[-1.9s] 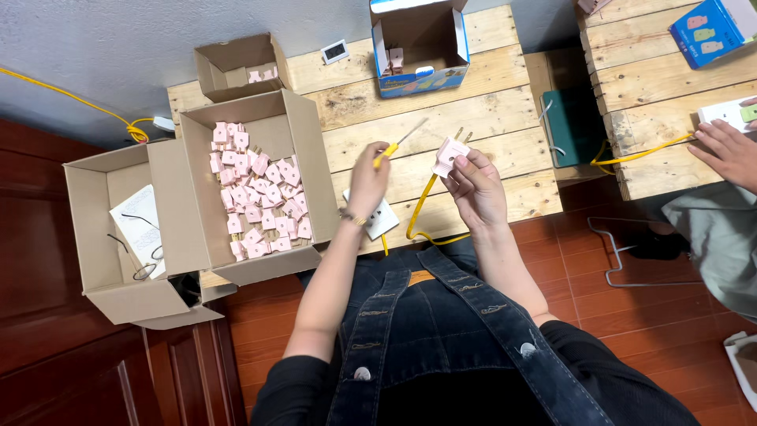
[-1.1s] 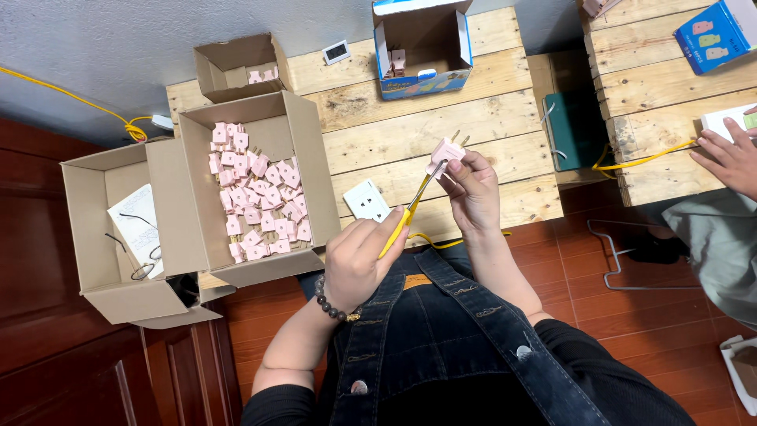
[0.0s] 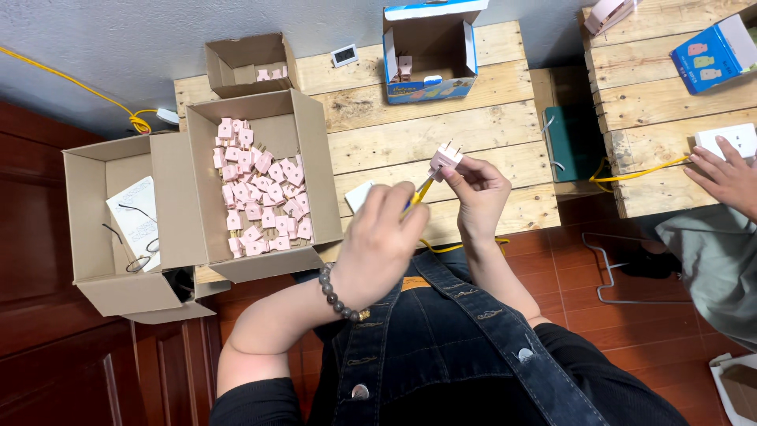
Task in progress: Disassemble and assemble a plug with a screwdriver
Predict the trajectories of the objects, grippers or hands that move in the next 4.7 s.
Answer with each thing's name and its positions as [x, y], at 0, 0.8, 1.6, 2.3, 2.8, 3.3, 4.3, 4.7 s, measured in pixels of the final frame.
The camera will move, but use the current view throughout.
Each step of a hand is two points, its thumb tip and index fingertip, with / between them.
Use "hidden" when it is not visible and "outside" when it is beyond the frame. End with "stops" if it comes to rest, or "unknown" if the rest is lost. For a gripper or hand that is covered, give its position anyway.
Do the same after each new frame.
yellow and blue screwdriver: [416, 198] [429, 182] [425, 193] stops
pink plug with yellow cord: [446, 160] [455, 157] [452, 159] [457, 156] [456, 158] [462, 156] [470, 154] [462, 157]
left hand: [412, 208]/[421, 208] [410, 192]/[424, 154] [424, 211]/[457, 187] [423, 215]/[444, 188] [411, 207]/[428, 194] [411, 203]/[442, 175] [424, 198]/[413, 148] [424, 206]/[473, 190]
right hand: [439, 168]/[455, 155] [452, 162]/[466, 152] [447, 165]/[464, 154] [450, 164]/[468, 152] [446, 167]/[463, 154] [458, 163]/[475, 152] [462, 159]/[478, 148] [452, 163]/[471, 151]

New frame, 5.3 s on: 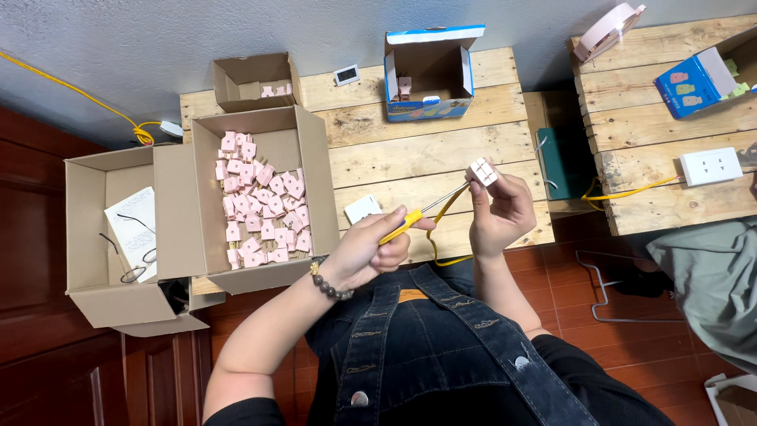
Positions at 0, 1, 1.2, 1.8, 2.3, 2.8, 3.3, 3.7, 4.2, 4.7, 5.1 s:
yellow and blue screwdriver: [415, 217] [417, 238] [422, 244] [424, 255] [407, 228] [413, 231] [415, 211] [413, 174] [435, 174] stops
pink plug with yellow cord: [481, 173] [487, 195] [493, 196] [484, 195] [461, 173] [451, 177] [444, 184] [494, 172] [455, 198] [329, 194] hidden
left hand: [403, 209]/[433, 224] [402, 232]/[437, 234] [413, 242]/[445, 240] [424, 266]/[435, 237] [405, 245]/[408, 218] [407, 238]/[421, 224] [396, 233]/[408, 213] [414, 185]/[416, 167] [428, 181]/[430, 173] [338, 206]/[322, 183] [367, 206]/[366, 208]
right hand: [474, 182]/[494, 174] [477, 204]/[501, 193] [479, 205]/[493, 177] [470, 198]/[479, 184] [475, 160]/[454, 151] [461, 176]/[449, 154] [444, 185]/[442, 163] [495, 169]/[496, 154] [454, 202]/[459, 185] [373, 226]/[383, 188] [361, 242]/[372, 198]

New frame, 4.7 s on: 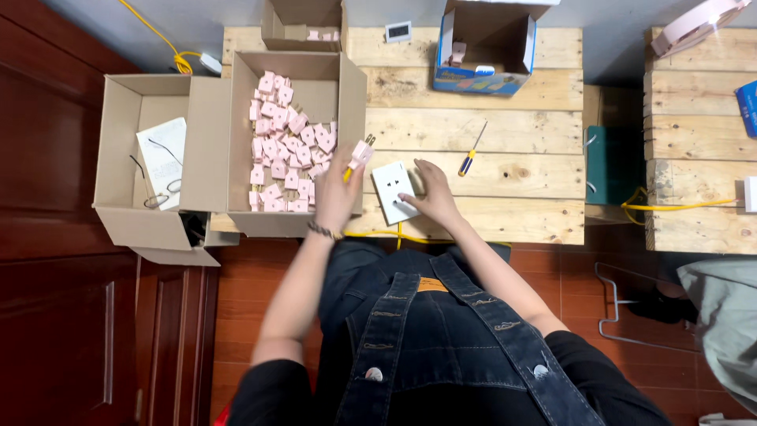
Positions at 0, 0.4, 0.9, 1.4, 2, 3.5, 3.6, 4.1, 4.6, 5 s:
yellow and blue screwdriver: [472, 153] [472, 153] [472, 153] [472, 153] [472, 153] [468, 152] [453, 147] [424, 245] [442, 226] [445, 215]
pink plug with yellow cord: [361, 154] hidden hidden hidden hidden [521, 192] [520, 190] [486, 191] [485, 191] [479, 189]
left hand: [368, 167]/[356, 141] [393, 177]/[391, 179] [393, 178]/[387, 184] [400, 198]/[388, 197] [406, 204]/[399, 201] [470, 164]/[468, 149] [446, 158]/[451, 149] [419, 268]/[412, 251] [427, 242]/[428, 240] [433, 235]/[440, 225]
right hand: [397, 197]/[414, 159] [382, 212]/[400, 169] [382, 216]/[398, 170] [384, 217]/[397, 169] [387, 218]/[399, 171] [530, 200]/[506, 194] [518, 206]/[502, 193] [482, 205]/[472, 196] [479, 204]/[471, 195] [473, 200]/[467, 195]

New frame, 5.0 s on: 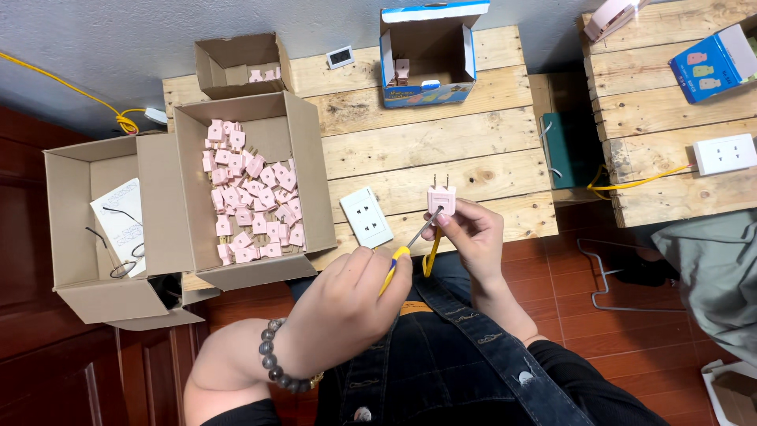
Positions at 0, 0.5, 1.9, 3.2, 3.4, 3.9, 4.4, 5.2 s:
yellow and blue screwdriver: [402, 252] [406, 216] [398, 223] [405, 223] [393, 225] [399, 228] [399, 230] [404, 226]
pink plug with yellow cord: [441, 202] [439, 187] [447, 178] [450, 180] [446, 185] [447, 181] [444, 184] [439, 182]
left hand: [397, 269]/[402, 257] [404, 223]/[390, 224] [399, 235]/[368, 237] [397, 237]/[392, 221] [400, 229]/[368, 233] [413, 248]/[379, 210] [414, 244]/[381, 198] [409, 244]/[387, 234]
right hand: [437, 215]/[431, 211] [434, 198]/[435, 183] [441, 191]/[444, 175] [445, 195]/[445, 184] [438, 198]/[437, 189] [442, 197]/[441, 184] [440, 197]/[439, 185] [435, 195]/[435, 181]

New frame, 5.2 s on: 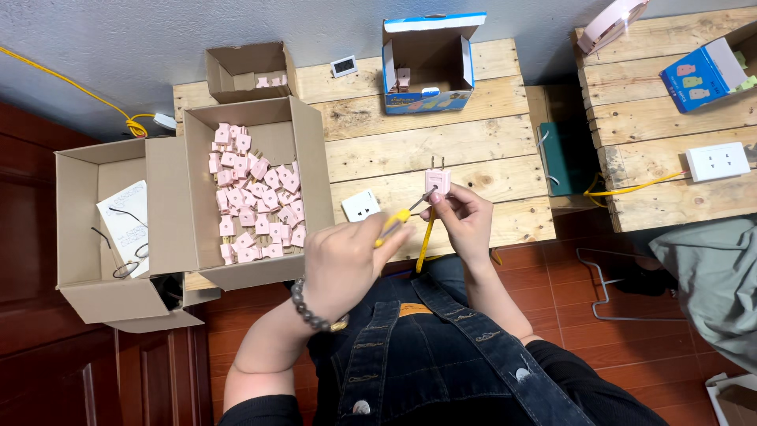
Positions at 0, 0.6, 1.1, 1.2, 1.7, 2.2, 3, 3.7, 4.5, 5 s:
yellow and blue screwdriver: [403, 215] [382, 203] [375, 169] [378, 165] [384, 157] [373, 152] [379, 182] [386, 171] [397, 152] [397, 152]
pink plug with yellow cord: [438, 182] [428, 184] [412, 172] [409, 173] [409, 182] [413, 184] [412, 179] [434, 185] [427, 177] [422, 177]
left hand: [408, 235]/[387, 226] [404, 222]/[368, 222] [404, 179]/[384, 181] [401, 168]/[377, 177] [397, 178]/[386, 176] [384, 176]/[377, 173] [390, 206]/[387, 198] [393, 198]/[398, 190] [421, 198]/[422, 169] [424, 189]/[425, 167]
right hand: [434, 195]/[434, 181] [425, 196]/[423, 183] [407, 180]/[411, 169] [406, 181]/[409, 171] [405, 187]/[408, 178] [410, 189]/[411, 184] [410, 183]/[407, 178] [434, 189]/[428, 187] [427, 184]/[421, 181] [427, 183]/[420, 185]

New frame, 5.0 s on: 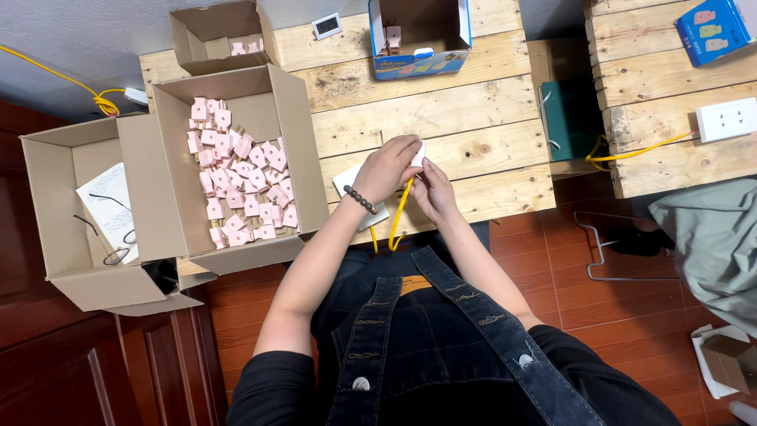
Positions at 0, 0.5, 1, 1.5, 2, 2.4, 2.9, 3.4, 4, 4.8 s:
pink plug with yellow cord: [418, 155] [421, 162] [440, 162] [441, 168] [439, 178] [439, 181] [445, 158] [461, 162] [447, 172] [441, 173]
left hand: [419, 168]/[420, 144] [424, 172]/[423, 155] [419, 171]/[415, 156] [419, 159]/[420, 153] [432, 186]/[435, 161] [433, 178]/[437, 158] [429, 155]/[426, 135] [444, 150]/[439, 152] [439, 172]/[446, 158] [440, 172]/[443, 159]
right hand: [423, 160]/[415, 163] [429, 166]/[421, 170] [450, 168]/[436, 170] [454, 176]/[442, 178] [445, 187]/[435, 179] [438, 189]/[436, 175] [441, 168]/[441, 158] [458, 172]/[458, 162] [441, 179]/[443, 167] [439, 182]/[437, 170]

